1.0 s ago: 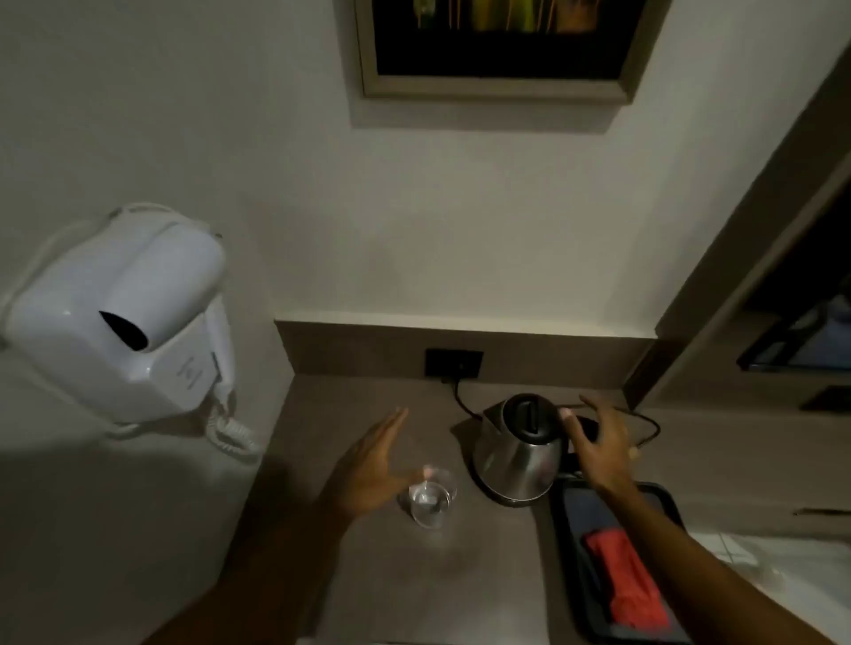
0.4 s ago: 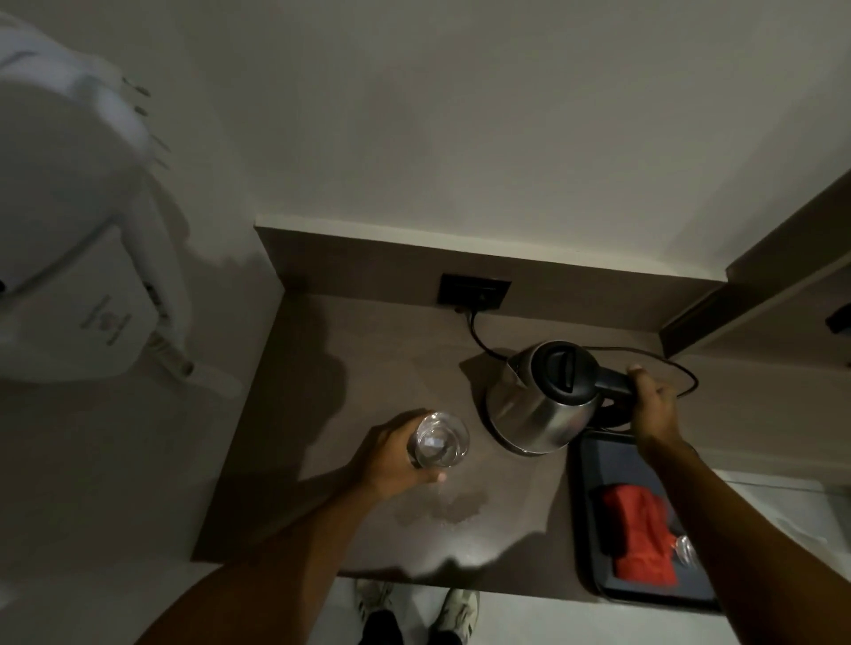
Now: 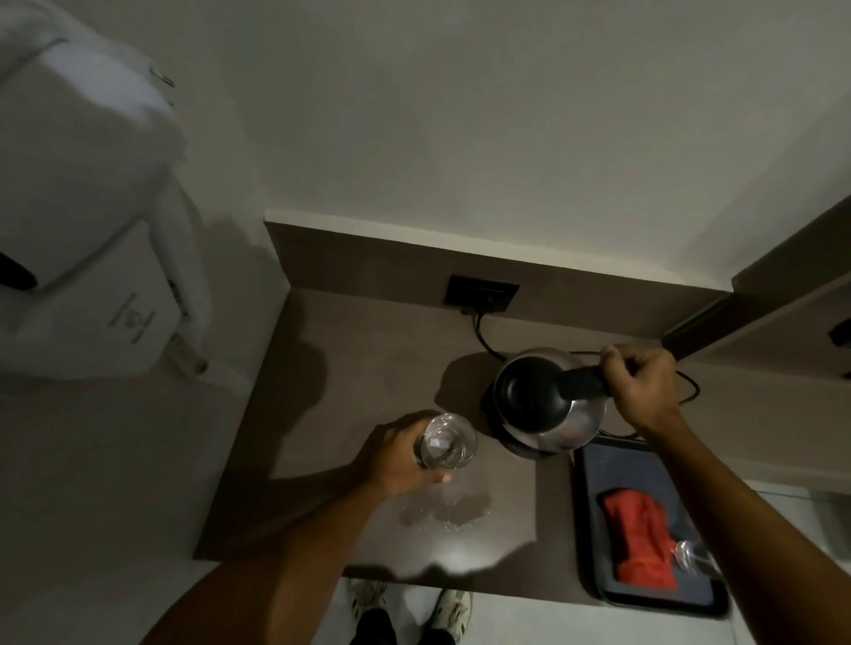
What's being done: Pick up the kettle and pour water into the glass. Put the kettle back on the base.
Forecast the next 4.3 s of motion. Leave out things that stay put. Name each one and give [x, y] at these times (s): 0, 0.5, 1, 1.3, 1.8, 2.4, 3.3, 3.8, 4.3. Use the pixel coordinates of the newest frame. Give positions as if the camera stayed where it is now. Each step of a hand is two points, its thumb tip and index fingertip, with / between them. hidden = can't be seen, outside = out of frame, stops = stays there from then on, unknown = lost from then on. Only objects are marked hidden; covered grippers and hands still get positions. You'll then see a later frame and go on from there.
right hand: [604, 344]/[597, 378] [553, 353]/[578, 385] [540, 350]/[577, 383] [538, 344]/[580, 378] [540, 343]/[586, 374] [538, 348]/[584, 378] [635, 384]/[625, 406] [645, 380]/[630, 393] [664, 410]/[655, 410]

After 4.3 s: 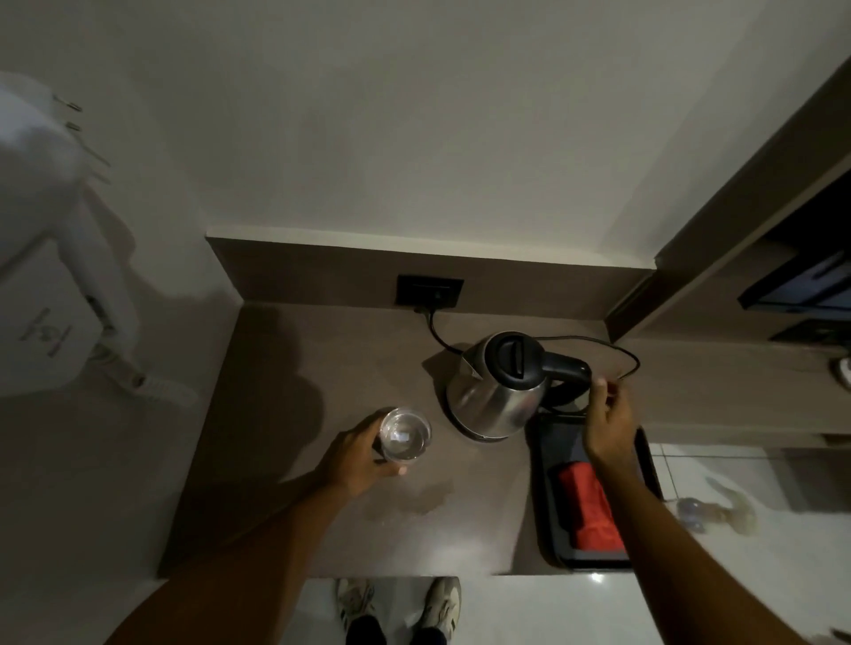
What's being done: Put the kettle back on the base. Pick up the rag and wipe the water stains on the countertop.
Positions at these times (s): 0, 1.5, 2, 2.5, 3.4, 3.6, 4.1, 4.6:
red rag: [590, 507] [374, 502] [468, 474] [345, 513] [370, 500] [413, 511] [378, 517] [473, 466]
left hand: [408, 475]/[397, 410] [317, 486]/[316, 446] stops
right hand: [597, 382]/[592, 384] [330, 543]/[369, 499] [455, 511]/[471, 460] [313, 562]/[331, 499] [338, 553]/[362, 488] [414, 547]/[408, 495] [351, 566]/[372, 506] [469, 499]/[477, 449]

